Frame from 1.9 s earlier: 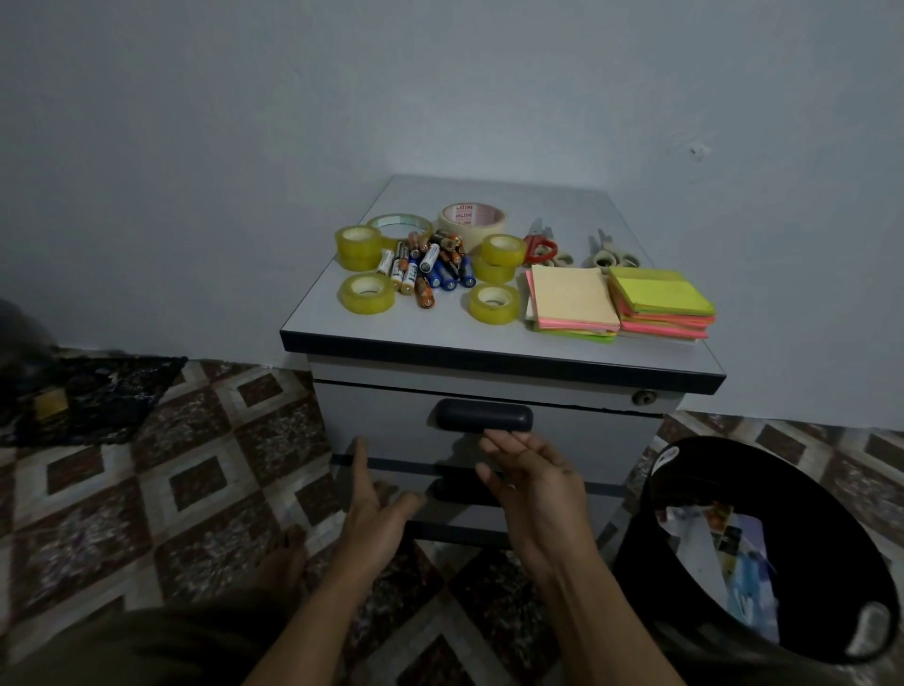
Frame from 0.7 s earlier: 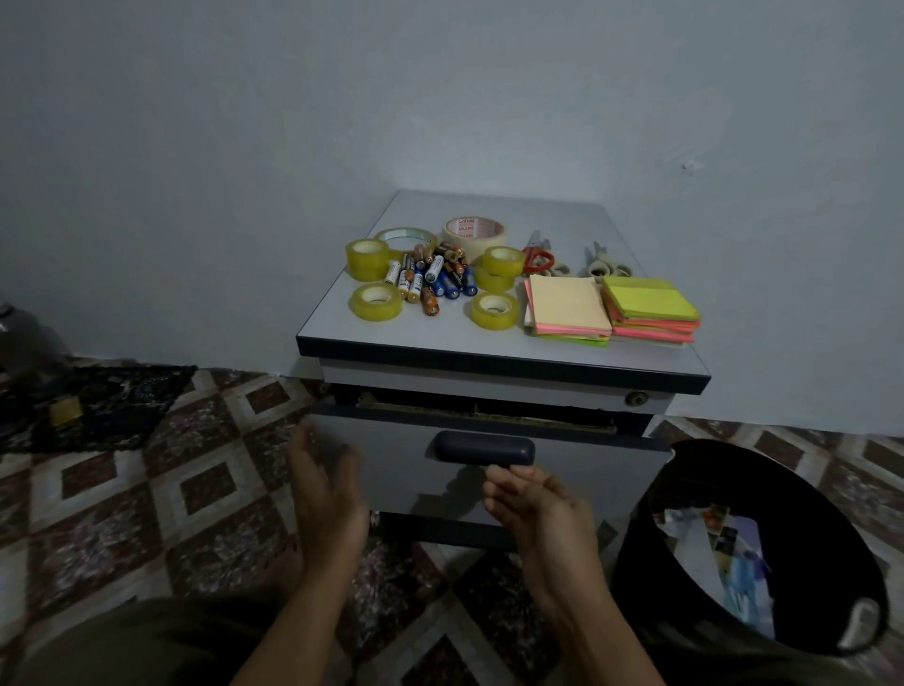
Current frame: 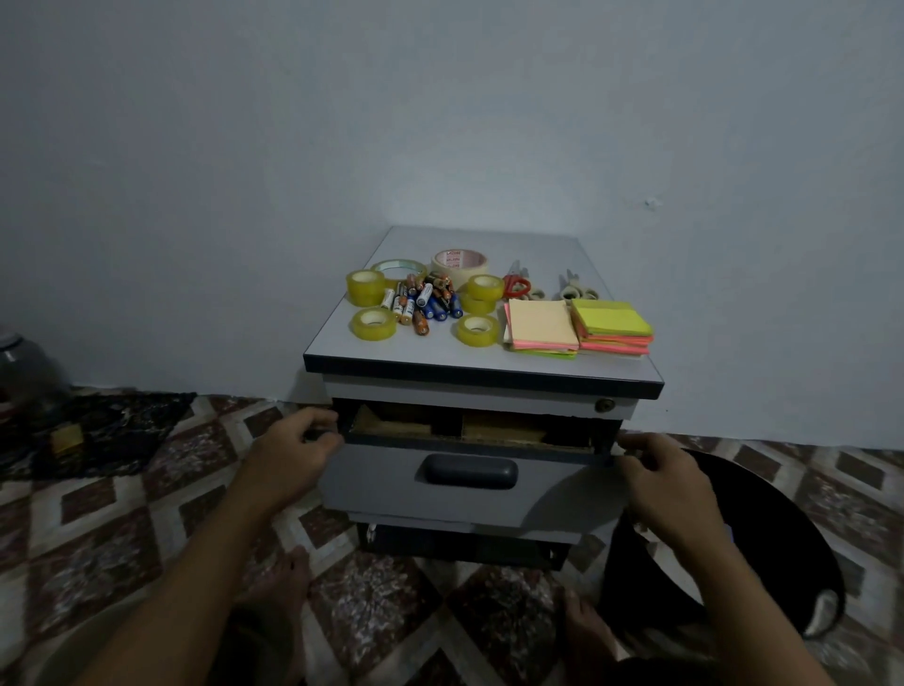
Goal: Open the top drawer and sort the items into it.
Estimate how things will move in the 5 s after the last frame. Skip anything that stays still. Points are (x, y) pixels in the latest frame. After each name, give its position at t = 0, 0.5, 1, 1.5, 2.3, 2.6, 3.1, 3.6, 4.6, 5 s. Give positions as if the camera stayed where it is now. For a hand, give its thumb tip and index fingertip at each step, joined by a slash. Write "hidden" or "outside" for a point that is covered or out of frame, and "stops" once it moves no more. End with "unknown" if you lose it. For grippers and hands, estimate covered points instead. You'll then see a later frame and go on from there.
grey drawer with cardboard dividers: (470, 467) (460, 517) (459, 528) (452, 556) (453, 556) (453, 550) (458, 534) stops
small yellow tape roll: (366, 281) (366, 281) (366, 281) (366, 281) (366, 281) (366, 281) (366, 281) (367, 278) (369, 254) (442, 321)
small yellow tape roll: (484, 286) (484, 286) (484, 286) (484, 286) (484, 286) (484, 286) (484, 286) (479, 282) (505, 261) (570, 314)
left hand: (342, 433)/(346, 420) (355, 431)/(341, 398) (387, 456)/(367, 407) (369, 525)/(362, 435) (367, 526)/(361, 446) (373, 517)/(366, 450) (361, 383)/(362, 347) (380, 282)/(366, 250) (378, 265)/(371, 228) (456, 340)/(449, 295)
right hand: (621, 451)/(614, 439) (604, 470)/(612, 443) (574, 480)/(585, 435) (580, 537)/(592, 469) (584, 547)/(593, 475) (584, 547)/(593, 478) (561, 453)/(553, 432) (487, 278)/(492, 253) (494, 274)/(500, 241) (555, 331)/(559, 289)

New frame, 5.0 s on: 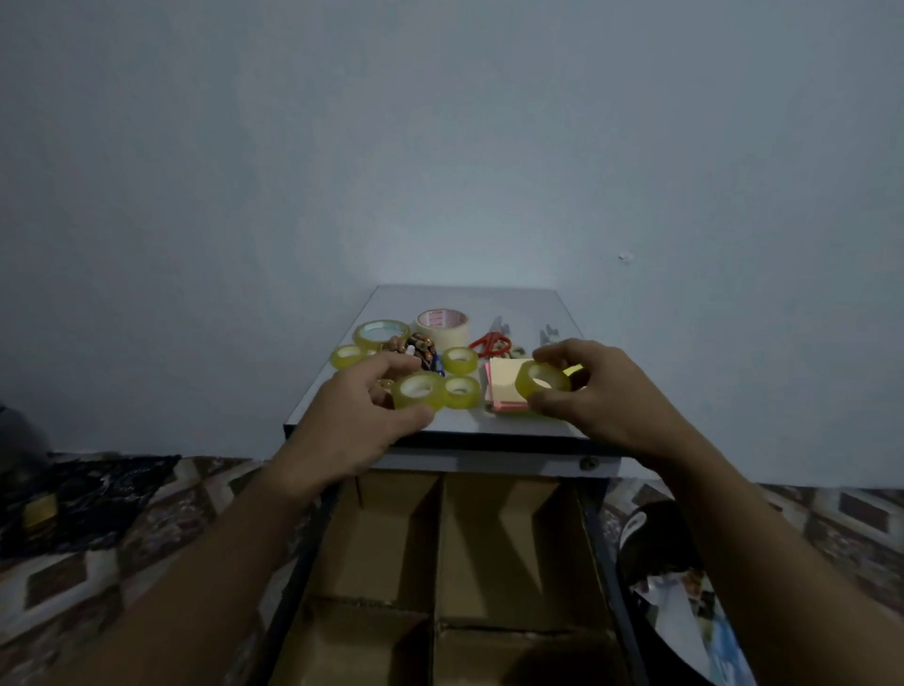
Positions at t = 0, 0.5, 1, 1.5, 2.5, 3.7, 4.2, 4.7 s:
small yellow tape roll: (418, 392) (518, 517) (529, 544) stops
small yellow tape roll: (542, 380) (613, 449) (611, 460) (604, 465) (473, 536) stops
left hand: (432, 410)/(424, 365) (530, 543)/(522, 494) (537, 569)/(526, 508) (548, 547)/(534, 501) (373, 536)/(375, 495) (345, 433)/(348, 423) (391, 348)/(392, 329) (397, 358)/(403, 339)
right hand: (529, 397)/(532, 355) (598, 461)/(601, 418) (599, 470)/(603, 427) (591, 476)/(594, 432) (466, 553)/(464, 512) (488, 446)/(478, 433) (432, 332)/(433, 318) (416, 341)/(420, 335)

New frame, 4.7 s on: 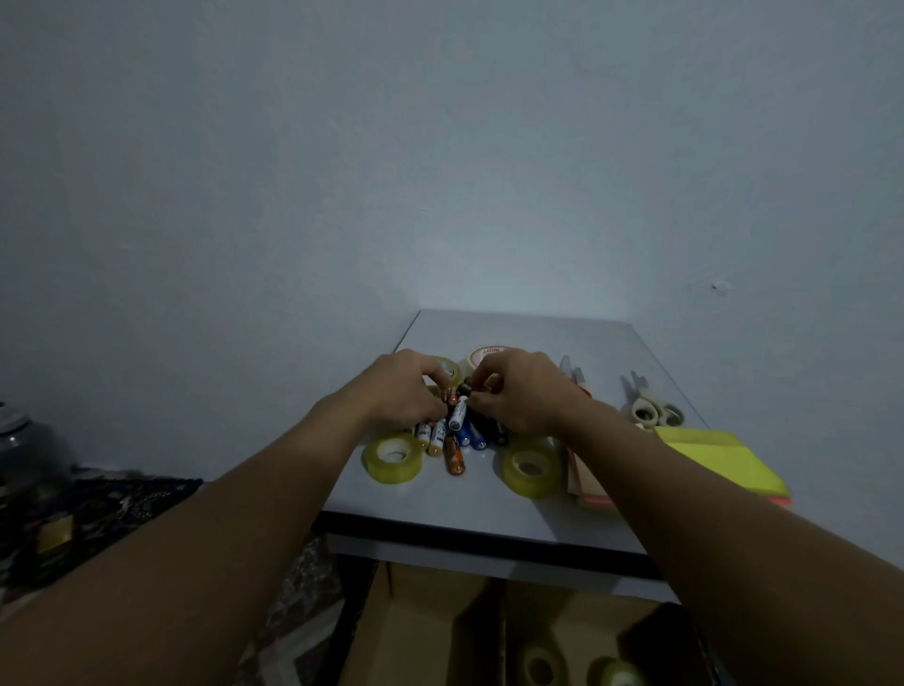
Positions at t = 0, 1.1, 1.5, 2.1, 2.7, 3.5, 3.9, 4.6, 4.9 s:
orange and white batteries: (455, 409) (455, 409) (458, 410) (460, 409) (463, 413) (401, 541) outside outside outside
black and copper batteries: hidden (470, 386) (481, 382) (498, 381) (500, 385) (551, 466) (604, 608) outside outside
left hand: (446, 411)/(453, 386) (451, 410)/(457, 385) (452, 409)/(460, 381) (463, 430)/(473, 388) (478, 429)/(471, 395) (418, 587)/(415, 502) outside outside outside
right hand: (470, 391)/(474, 382) (480, 386)/(486, 380) (495, 381)/(498, 375) (510, 386)/(517, 381) (512, 388)/(515, 383) (573, 483)/(575, 476) (627, 620)/(629, 617) outside outside

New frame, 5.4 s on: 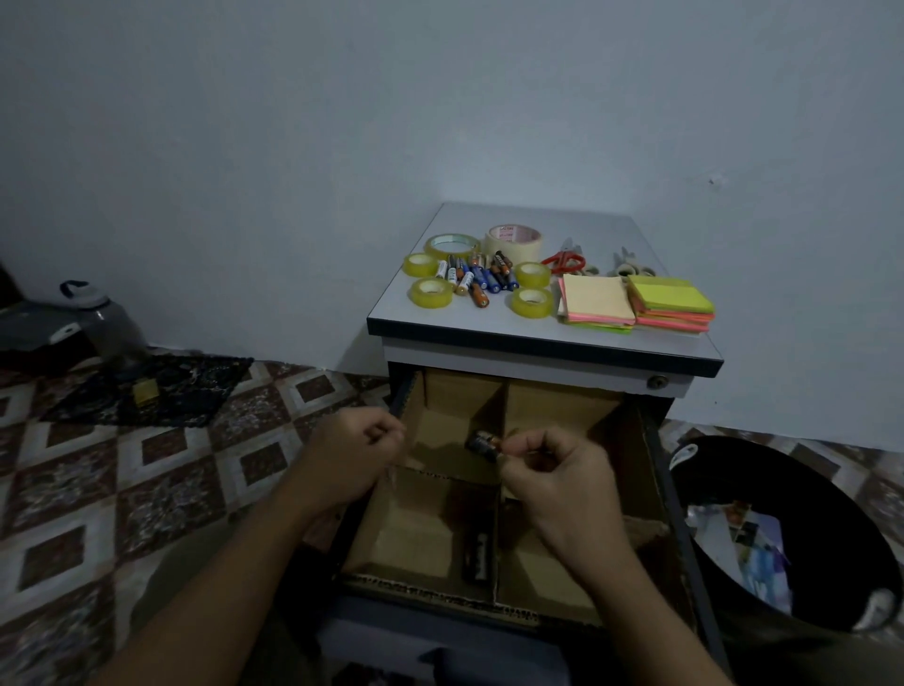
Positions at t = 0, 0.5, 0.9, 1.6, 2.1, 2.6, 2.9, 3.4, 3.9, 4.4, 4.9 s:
black and copper batteries: (484, 446) hidden hidden (381, 547) (388, 534) hidden hidden hidden hidden hidden hidden
left hand: (398, 430)/(409, 435) (367, 435)/(373, 443) (371, 435)/(377, 448) (370, 433)/(374, 448) (370, 414)/(378, 424) (433, 263)/(436, 257) (446, 262)/(458, 262) (459, 278)/(465, 278) (443, 281)/(442, 280) (457, 274)/(464, 261) (464, 277)/(471, 274)
right hand: (502, 460)/(501, 451) (425, 513)/(418, 512) (415, 529)/(407, 517) (390, 540)/(402, 524) (396, 516)/(400, 506) (530, 274)/(527, 269) (484, 285)/(482, 274) (470, 286)/(460, 275) (472, 287)/(463, 274) (475, 294)/(471, 285) (481, 286)/(483, 287)

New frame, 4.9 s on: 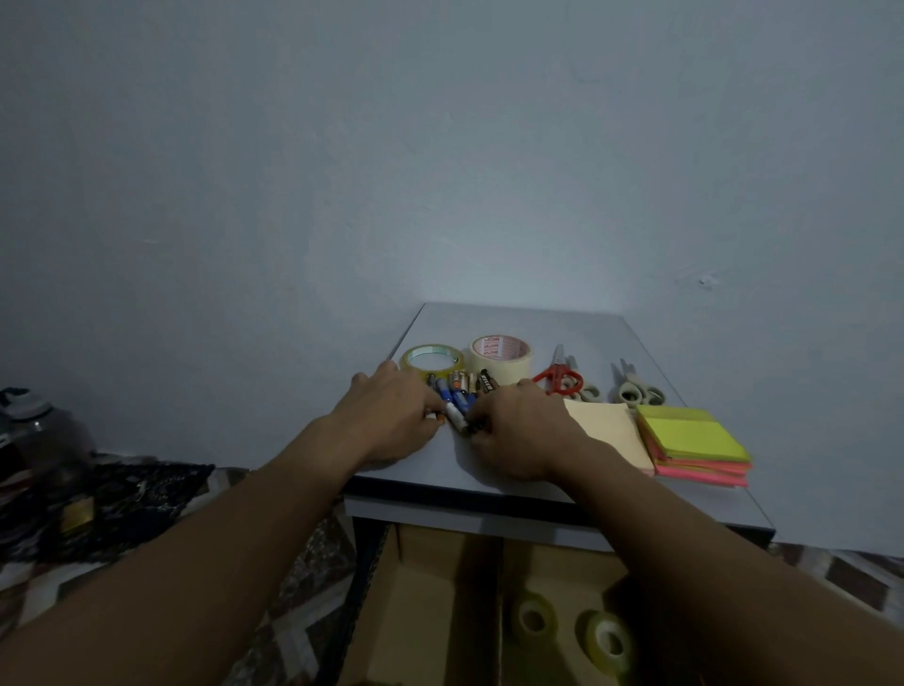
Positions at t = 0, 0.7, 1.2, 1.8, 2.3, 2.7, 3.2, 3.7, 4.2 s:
white and orange batteries: (431, 414) (432, 447) (430, 473) (430, 468) (412, 469) (407, 471) (405, 467) (394, 478) (392, 471)
white and dark batteries: (460, 419) (461, 427) (464, 430) (460, 435) (445, 438) (442, 439) (450, 433) (448, 437) (437, 432)
left hand: (443, 410)/(452, 402) (450, 442)/(457, 429) (459, 480)/(451, 453) (422, 460)/(425, 459) (415, 463)/(407, 468) (412, 460)/(405, 465) (406, 466)/(405, 468) (396, 474)/(387, 482) (388, 469)/(394, 468)
right hand: (464, 424)/(466, 420) (464, 430)/(452, 405) (456, 435)/(444, 415) (476, 446)/(459, 408) (448, 434)/(428, 410) (452, 440)/(426, 416) (424, 447)/(431, 432) (443, 448)/(437, 421) (443, 429)/(454, 417)

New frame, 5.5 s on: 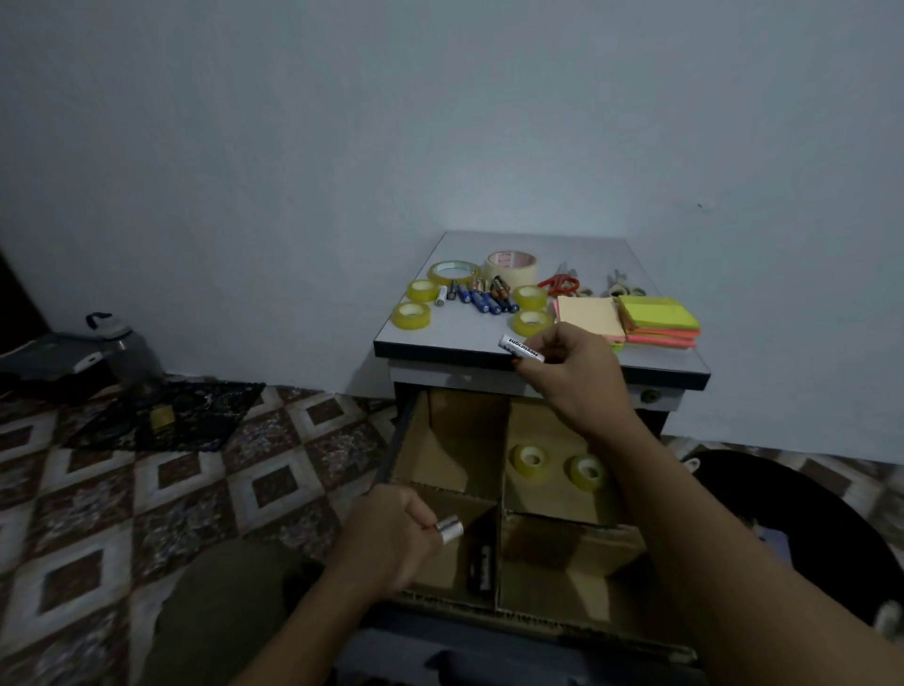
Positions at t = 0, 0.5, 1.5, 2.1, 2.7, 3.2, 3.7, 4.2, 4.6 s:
white and orange batteries: (448, 530) (439, 539) (422, 555) stops
white and dark batteries: (521, 351) (517, 381) (511, 413) (433, 486) hidden hidden hidden (446, 557) (446, 557)
left hand: (450, 529)/(437, 529) (454, 553)/(447, 549) (452, 511)/(453, 518) (385, 464)/(404, 431) (388, 465)/(405, 431) (388, 466)/(404, 431) (389, 466)/(404, 431) (391, 433)/(401, 417) (408, 313)/(416, 310)
right hand: (519, 361)/(523, 354) (517, 389)/(522, 382) (509, 428)/(516, 418) (437, 500)/(420, 503) (419, 573)/(423, 552) (438, 570)/(427, 532) (434, 566)/(419, 522) (423, 514)/(423, 486) (482, 347)/(479, 335)

